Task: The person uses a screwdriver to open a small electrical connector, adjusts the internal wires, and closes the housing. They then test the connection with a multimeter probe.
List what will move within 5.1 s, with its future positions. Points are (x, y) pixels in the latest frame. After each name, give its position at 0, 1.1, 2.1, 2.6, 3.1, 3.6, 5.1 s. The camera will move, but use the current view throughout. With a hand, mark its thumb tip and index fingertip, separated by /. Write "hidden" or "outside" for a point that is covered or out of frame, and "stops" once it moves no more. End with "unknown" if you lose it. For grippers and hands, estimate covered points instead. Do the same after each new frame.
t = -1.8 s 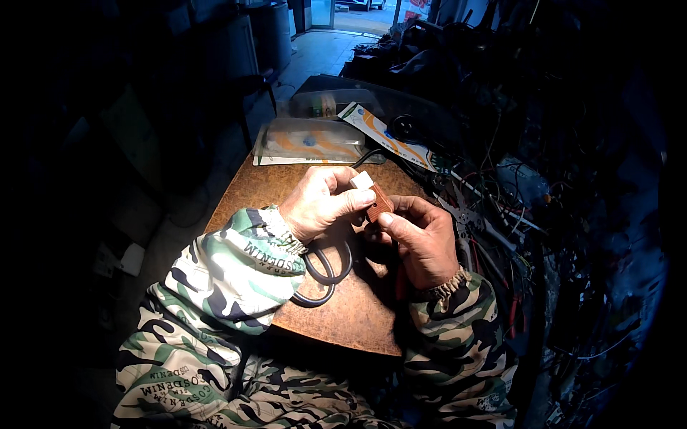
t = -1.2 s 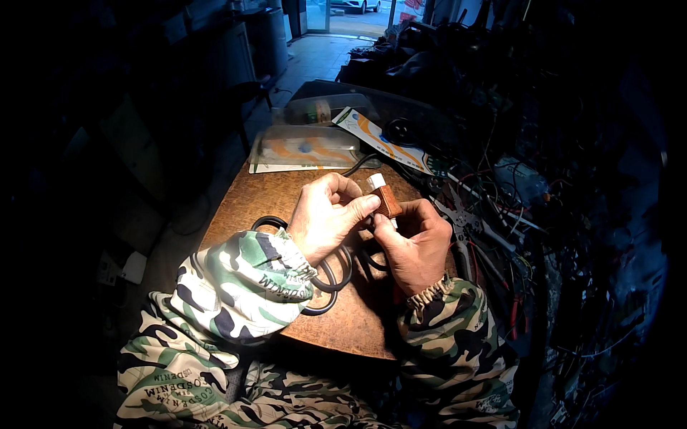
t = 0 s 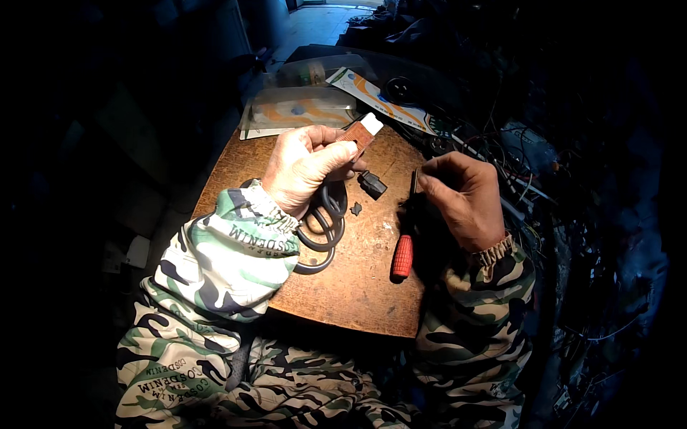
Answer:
brown and white connector with black power cord: (359, 136) (379, 156) (378, 165) (382, 169) (383, 164) (373, 156) (373, 169)
left hand: (355, 144)/(353, 141) (371, 166)/(369, 162) (370, 176)/(373, 174) (371, 177)/(374, 175) (372, 176)/(373, 170) (369, 169)/(364, 156) (372, 183)/(373, 171)
right hand: (421, 181)/(420, 172) (406, 223)/(411, 213) (387, 200)/(381, 171) (387, 198)/(383, 179) (395, 184)/(394, 170) (387, 187)/(391, 164) (397, 186)/(386, 167)

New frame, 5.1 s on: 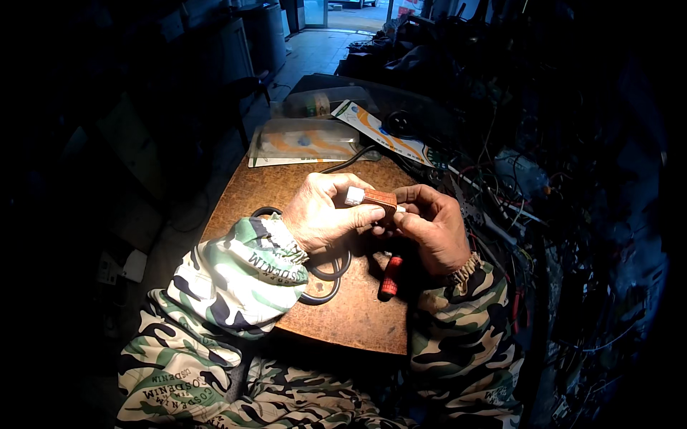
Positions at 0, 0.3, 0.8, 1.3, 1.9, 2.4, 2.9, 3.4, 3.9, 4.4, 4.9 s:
brown and white connector with black power cord: (377, 198) (380, 206) (359, 185) (363, 186) (369, 184) (355, 172) stops
red-handled screwdriver: (394, 264) (394, 264) (394, 264) (456, 211) (426, 223) (418, 217) (417, 216) (424, 212) stops
left hand: (376, 211)/(377, 200) (381, 213)/(377, 202) (367, 185)/(365, 184) (364, 189)/(363, 188) (369, 191)/(367, 187) (354, 182)/(346, 169) stops
right hand: (399, 214)/(389, 196) (403, 212)/(394, 203) (417, 240)/(412, 216) (449, 224)/(468, 200) (426, 231)/(448, 219) (428, 231)/(444, 214) (427, 224)/(437, 210) (437, 219)/(446, 208) (438, 215)/(445, 210) (442, 205)/(445, 201) (439, 211)/(445, 205)

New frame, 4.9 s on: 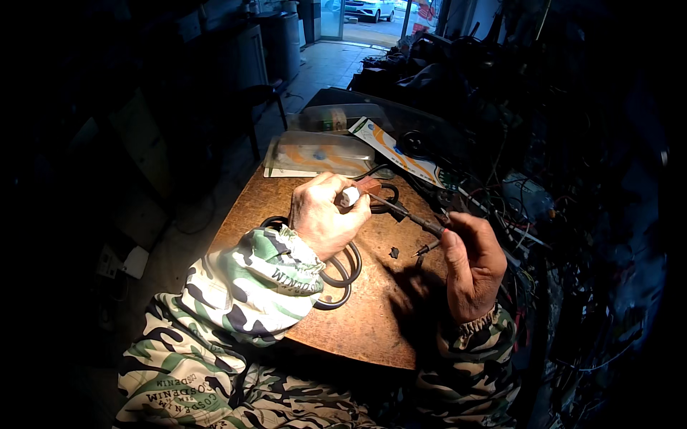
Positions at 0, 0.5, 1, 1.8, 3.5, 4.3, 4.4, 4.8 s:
brown and white connector with black power cord: (364, 189) (364, 188) (359, 185) (374, 186) (397, 244) (410, 237) (409, 241) (401, 244)
red-handled screwdriver: (435, 231) (436, 232) (433, 228) (451, 228) (420, 276) (448, 254) (449, 258) (433, 268)
left hand: (363, 198)/(354, 187) (363, 198)/(354, 185) (358, 196)/(355, 181) (372, 204)/(374, 179) (384, 250)/(392, 231) (392, 246)/(398, 228) (392, 250)/(399, 232) (389, 254)/(397, 231)
right hand: (448, 232)/(454, 225) (448, 235)/(452, 231) (444, 236)/(449, 231) (439, 249)/(452, 239) (400, 260)/(409, 235) (412, 256)/(411, 234) (412, 260)/(410, 236) (403, 264)/(408, 234)

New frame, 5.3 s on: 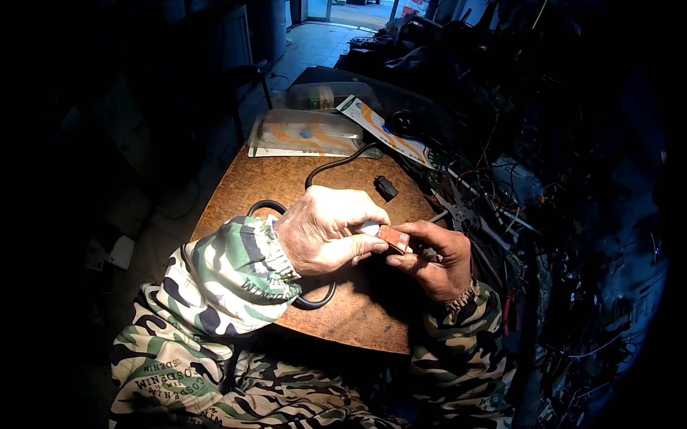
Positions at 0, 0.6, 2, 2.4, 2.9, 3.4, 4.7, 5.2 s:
brown and white connector with black power cord: (391, 237) (392, 206) (349, 155) (345, 154) (343, 154) (340, 154) (363, 172) (357, 179)
red-handled screwdriver: (427, 254) (437, 218) (409, 212) (413, 205) (412, 210) (412, 212) (388, 245) (388, 245)
left hand: (378, 244)/(381, 224) (389, 219)/(389, 205) (348, 166)/(344, 158) (346, 165)/(336, 154) (343, 163)/(333, 153) (343, 165)/(333, 155) (359, 161)/(366, 170) (346, 142)/(355, 162)
right hand: (389, 261)/(391, 231) (396, 223)/(395, 204) (412, 227)/(420, 207) (418, 220)/(429, 204) (415, 221)/(424, 209) (412, 225)/(423, 217) (384, 196)/(375, 191) (381, 201)/(372, 200)

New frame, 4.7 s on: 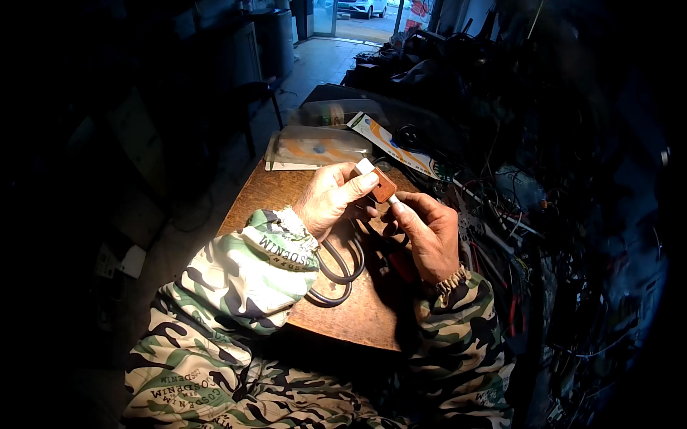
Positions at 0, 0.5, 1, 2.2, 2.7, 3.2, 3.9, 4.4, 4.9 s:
brown and white connector with black power cord: (379, 183) (373, 190) (418, 176) (361, 211) (348, 216) (339, 230) (375, 207) (395, 211) (397, 218)
left hand: (376, 173)/(382, 182) (364, 156)/(371, 174) (309, 241)/(334, 192) (322, 270)/(338, 224) (326, 231)/(328, 197) (331, 242)/(340, 223) (383, 190)/(389, 190) (372, 179)/(378, 191) (406, 200)/(401, 202)
right hand: (399, 206)/(390, 202) (396, 210)/(387, 210) (430, 194)/(422, 194) (380, 225)/(381, 214) (370, 229)/(375, 219) (433, 200)/(446, 185) (420, 207)/(430, 194) (444, 190)/(453, 179) (556, 254)/(558, 251)

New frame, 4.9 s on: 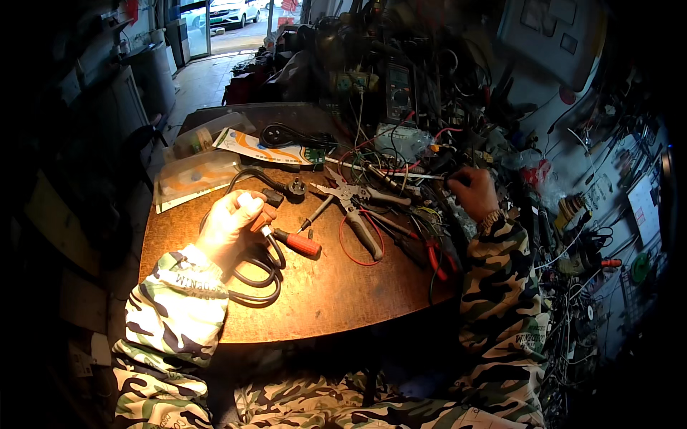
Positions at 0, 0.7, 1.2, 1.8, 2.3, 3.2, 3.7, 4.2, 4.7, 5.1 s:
brown and white connector with black power cord: (262, 216) (260, 219) (254, 220) (249, 217) (247, 228) (220, 240) (242, 231) (245, 213) (263, 217) (269, 220)
gray-handled pliers: (352, 198) (362, 199) (480, 145) hidden hidden hidden hidden hidden hidden hidden
multimeter probe with red tip and lead: (394, 225) (394, 225) (394, 225) (375, 219) (310, 212) (217, 257) (229, 232) (273, 174) (260, 175) (265, 182)
multimeter probe with black tip and lead: (319, 210) (319, 210) (319, 210) (319, 210) (319, 210) (296, 202) (278, 217) (307, 198) hidden hidden
left hand: (260, 196)/(263, 198) (249, 199)/(251, 202) (252, 199)/(253, 200) (248, 198)/(250, 198) (254, 220)/(254, 206) (254, 215)/(252, 217) (256, 202)/(256, 208) (247, 217)/(248, 190) (270, 225)/(276, 198) (270, 230)/(278, 201)
right hand: (451, 183)/(452, 179) (357, 213)/(369, 171) (471, 157)/(487, 146) (394, 223)/(398, 213) (320, 225)/(323, 212) (311, 167)/(322, 167) (254, 236)/(257, 226) (299, 168)/(298, 176) (303, 172)/(299, 166) (283, 191)/(286, 184)

